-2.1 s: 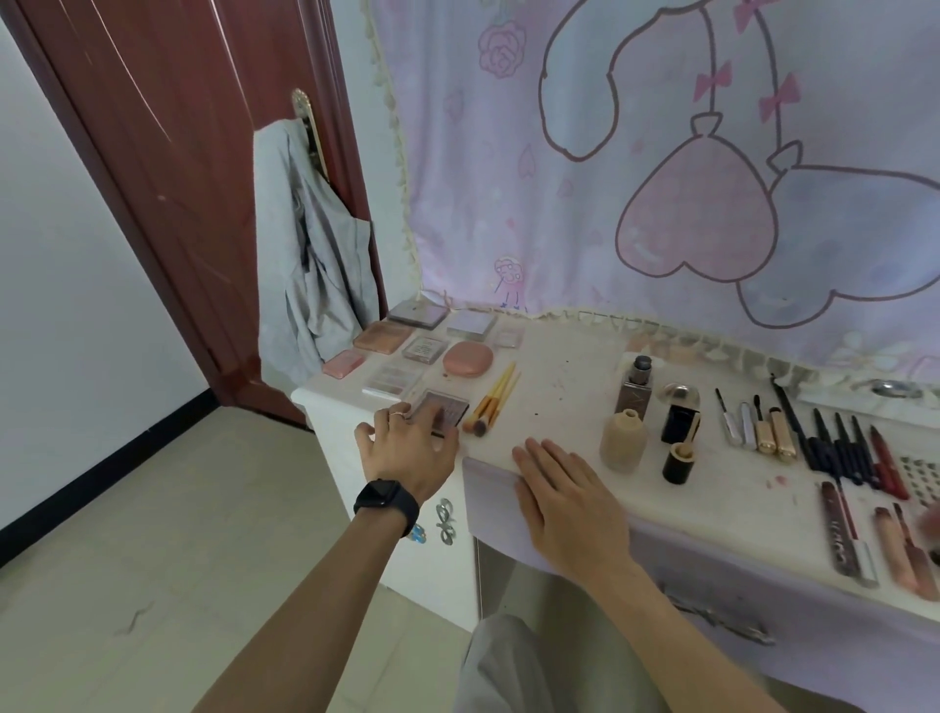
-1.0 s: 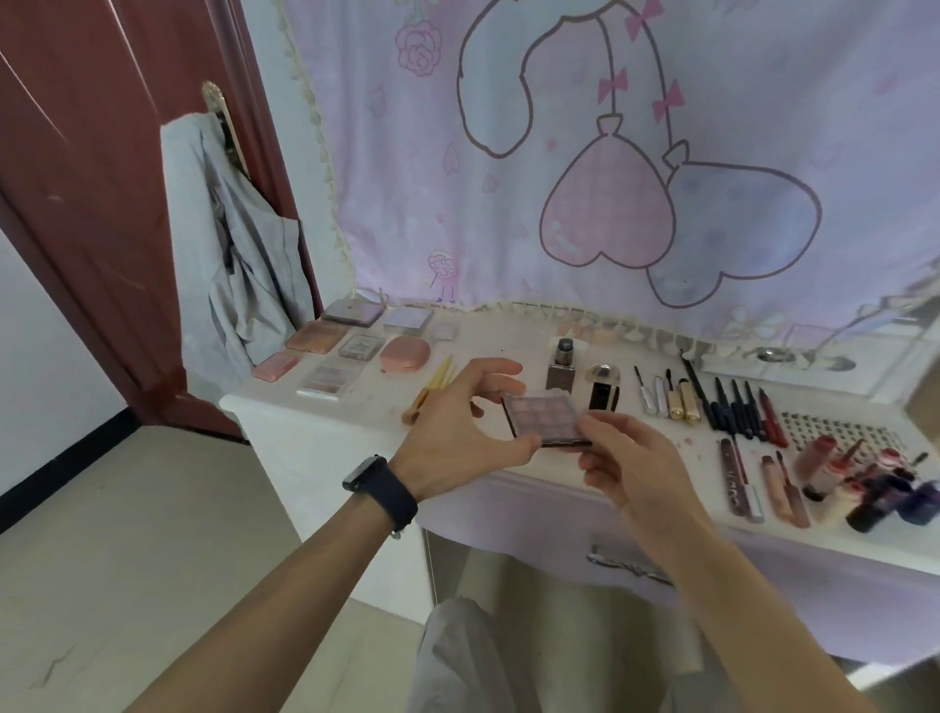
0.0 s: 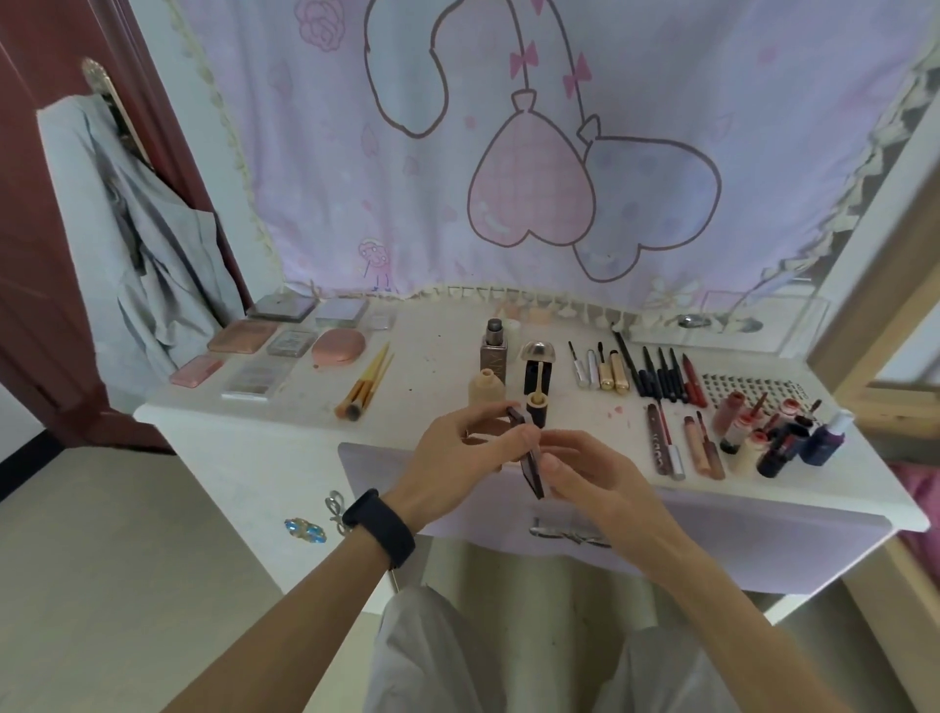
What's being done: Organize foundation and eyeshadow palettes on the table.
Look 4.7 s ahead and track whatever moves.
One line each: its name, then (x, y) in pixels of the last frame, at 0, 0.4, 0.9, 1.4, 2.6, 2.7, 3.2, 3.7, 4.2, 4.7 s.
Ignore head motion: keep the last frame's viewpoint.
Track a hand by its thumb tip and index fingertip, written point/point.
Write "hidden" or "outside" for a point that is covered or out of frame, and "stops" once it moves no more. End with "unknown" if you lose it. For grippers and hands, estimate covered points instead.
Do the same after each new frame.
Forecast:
dark brown eyeshadow palette: (527, 456) (511, 450) (483, 469) (446, 491) (389, 444) (384, 409) (444, 331) (451, 336) (468, 315) (470, 308)
left hand: (532, 430)/(531, 409) (516, 444)/(507, 418) (475, 442)/(487, 431) (419, 459)/(435, 434) (432, 458)/(394, 396) (424, 414)/(401, 382) (458, 346)/(414, 334) (452, 362)/(408, 331) (469, 332)/(425, 312) (470, 326)/(432, 304)
right hand: (541, 458)/(529, 435) (531, 458)/(512, 422) (530, 444)/(500, 444) (542, 446)/(501, 456) (538, 462)/(537, 468) (545, 458)/(560, 440) (535, 452)/(569, 431) (537, 450)/(570, 426) (543, 451)/(572, 421) (544, 451)/(571, 418)

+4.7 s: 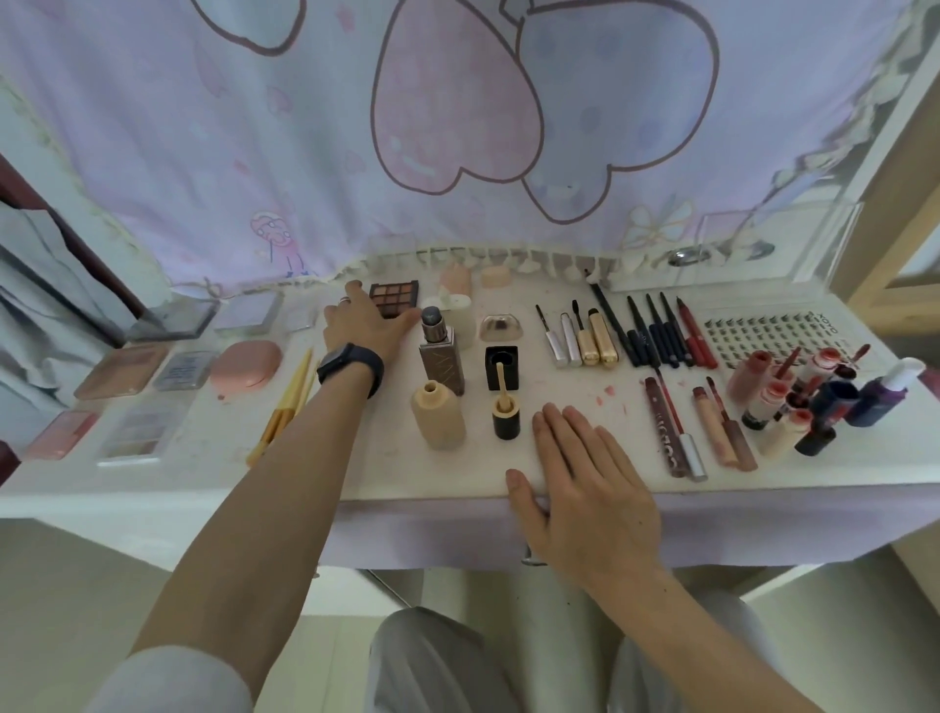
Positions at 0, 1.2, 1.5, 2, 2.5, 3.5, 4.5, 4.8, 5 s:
white eyeshadow palette with clear lid: (143, 431) (118, 448) (348, 478) (470, 545) (479, 580) (442, 626) (319, 549) (332, 410) (368, 376)
left hand: (410, 308)/(358, 288) (140, 453)/(100, 469) (346, 540)/(279, 466) (505, 643)/(442, 504) (481, 600)/(464, 511) (403, 632)/(430, 556) (381, 580)/(316, 478) (379, 408)/(329, 407) (408, 378)/(360, 389)
right hand: (524, 469)/(553, 415) (523, 476)/(551, 422) (494, 497)/(485, 470) (492, 550)/(475, 531) (475, 589)/(467, 530) (520, 568)/(491, 563) (470, 571)/(450, 556) (535, 505)/(568, 443) (525, 490)/(571, 432)

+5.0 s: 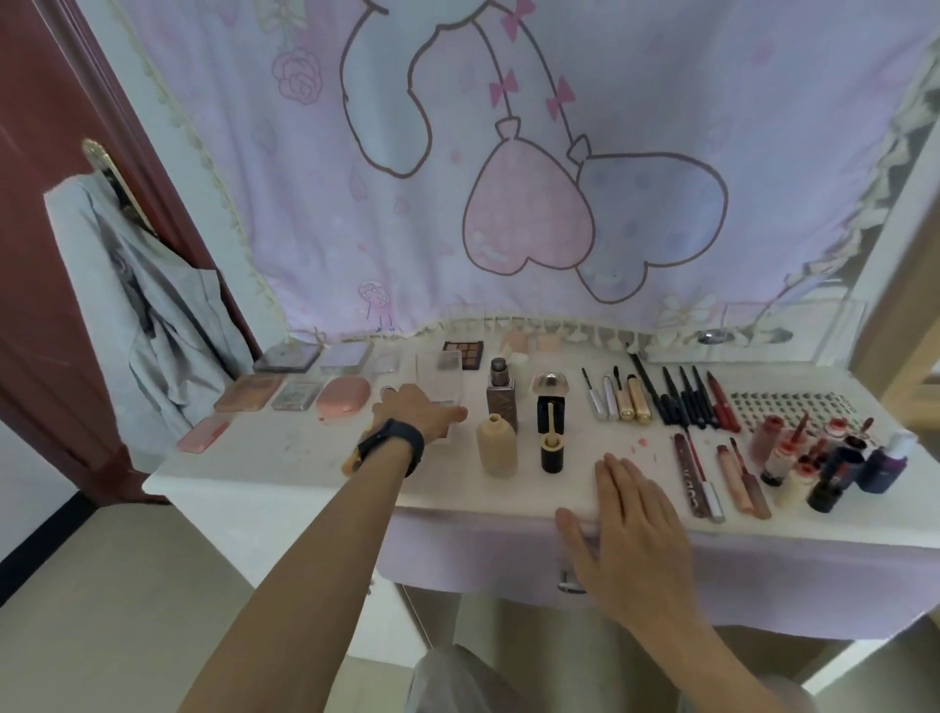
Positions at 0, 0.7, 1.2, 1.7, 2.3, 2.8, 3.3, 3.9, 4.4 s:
white eyeshadow palette with clear lid: (442, 407) (450, 395) stops
round pink powder compact: (342, 395) (342, 395) (342, 395) (342, 395) (342, 395) (342, 393) (342, 431) (471, 526) (479, 551)
left hand: (475, 411)/(432, 419) (476, 389)/(429, 395) (478, 380)/(435, 391) (462, 373)/(426, 373) (341, 404)/(326, 389) (356, 394)/(328, 388) (314, 443)/(336, 424) (469, 547)/(453, 484) (455, 541)/(449, 490)
right hand: (565, 510)/(606, 470) (568, 511)/(607, 469) (569, 510)/(607, 468) (568, 510)/(605, 468) (410, 515)/(407, 484) (403, 508)/(405, 477) (390, 476)/(396, 446) (494, 536)/(473, 525) (465, 584)/(476, 512)

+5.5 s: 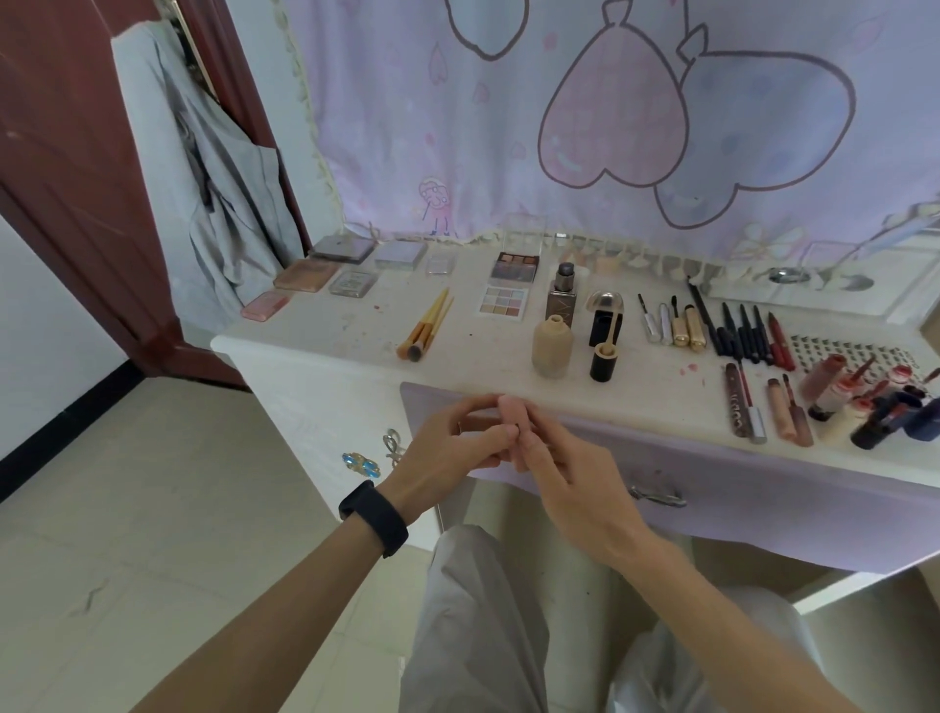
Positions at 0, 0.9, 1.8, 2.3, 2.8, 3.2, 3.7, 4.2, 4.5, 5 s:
round pink powder compact: (514, 426) (494, 455) (473, 367) (490, 341) (490, 346) (490, 348) (487, 334) stops
small pink rectangular blush palette: (264, 304) (264, 304) (264, 304) (264, 304) (264, 304) (264, 304) (264, 304) (264, 304) (270, 302) (323, 321)
left hand: (518, 427)/(514, 399) (495, 457)/(487, 413) (502, 383)/(462, 353) (520, 352)/(464, 324) (515, 360)/(462, 330) (518, 365)/(465, 332) (380, 350)/(373, 321) (277, 326)/(259, 299) (272, 293)/(269, 308) (308, 328)/(297, 309)
right hand: (523, 432)/(512, 396) (567, 421)/(540, 438) (612, 439)/(614, 425) (620, 434)/(646, 404) (621, 437)/(647, 404) (619, 443)/(645, 407) (470, 433)/(461, 411) (340, 400)/(333, 359) (345, 389)/(335, 352) (352, 302)/(345, 315)

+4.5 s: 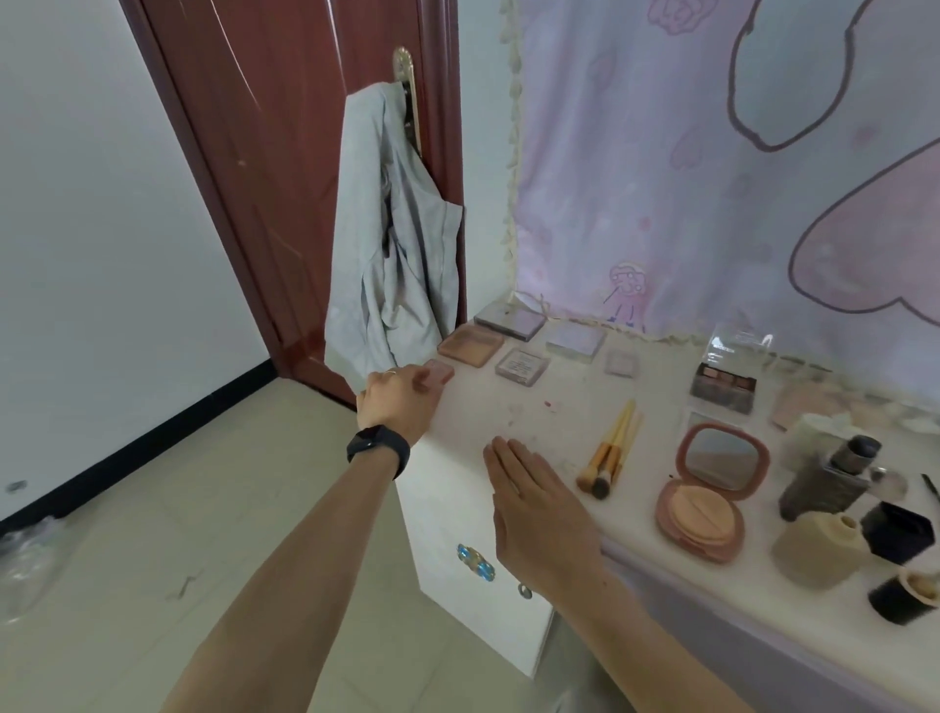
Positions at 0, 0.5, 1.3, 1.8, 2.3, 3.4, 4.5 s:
small pink rectangular blush palette: (435, 375) (516, 440) (768, 577) (799, 593) (780, 599) (786, 637) (728, 637)
left hand: (443, 370)/(431, 380) (506, 456)/(487, 418) (740, 567)/(765, 545) (787, 584)/(791, 545) (810, 597)/(770, 541) (775, 626)/(759, 582) (662, 507)/(684, 537)
right hand: (504, 505)/(496, 452) (560, 430)/(541, 438) (788, 621)/(795, 600) (816, 645)/(837, 627) (806, 635)/(798, 617) (827, 655)/(814, 631) (757, 673)/(750, 644)

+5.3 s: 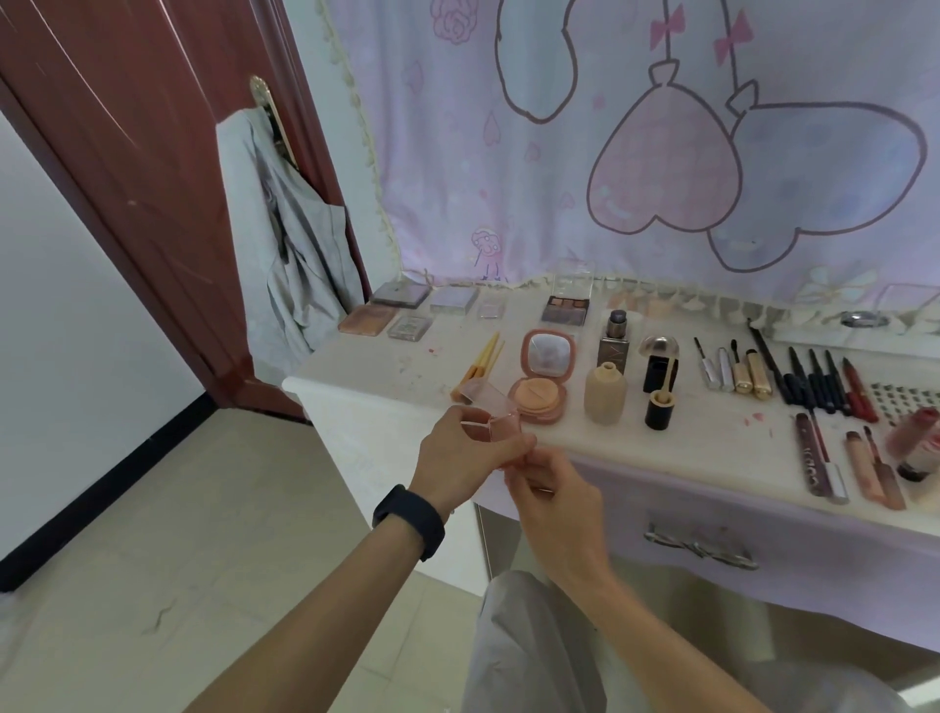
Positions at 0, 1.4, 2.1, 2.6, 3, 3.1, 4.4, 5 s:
small pink rectangular blush palette: (505, 429) hidden (522, 300) stops
tiny clear square eyeshadow case: (492, 309) hidden hidden hidden hidden hidden (634, 450) (618, 464)
left hand: (532, 435)/(493, 418) (531, 300)/(516, 306) (536, 305)/(512, 297) (498, 308)/(491, 302) (505, 308)/(478, 312) (502, 304)/(472, 318) (627, 457)/(634, 438) (588, 437)/(599, 435)
right hand: (512, 465)/(508, 454) (596, 470)/(591, 442) (597, 471)/(592, 440) (595, 471)/(591, 440) (596, 471)/(589, 440) (597, 471)/(590, 440) (643, 449)/(634, 427) (634, 466)/(627, 433)

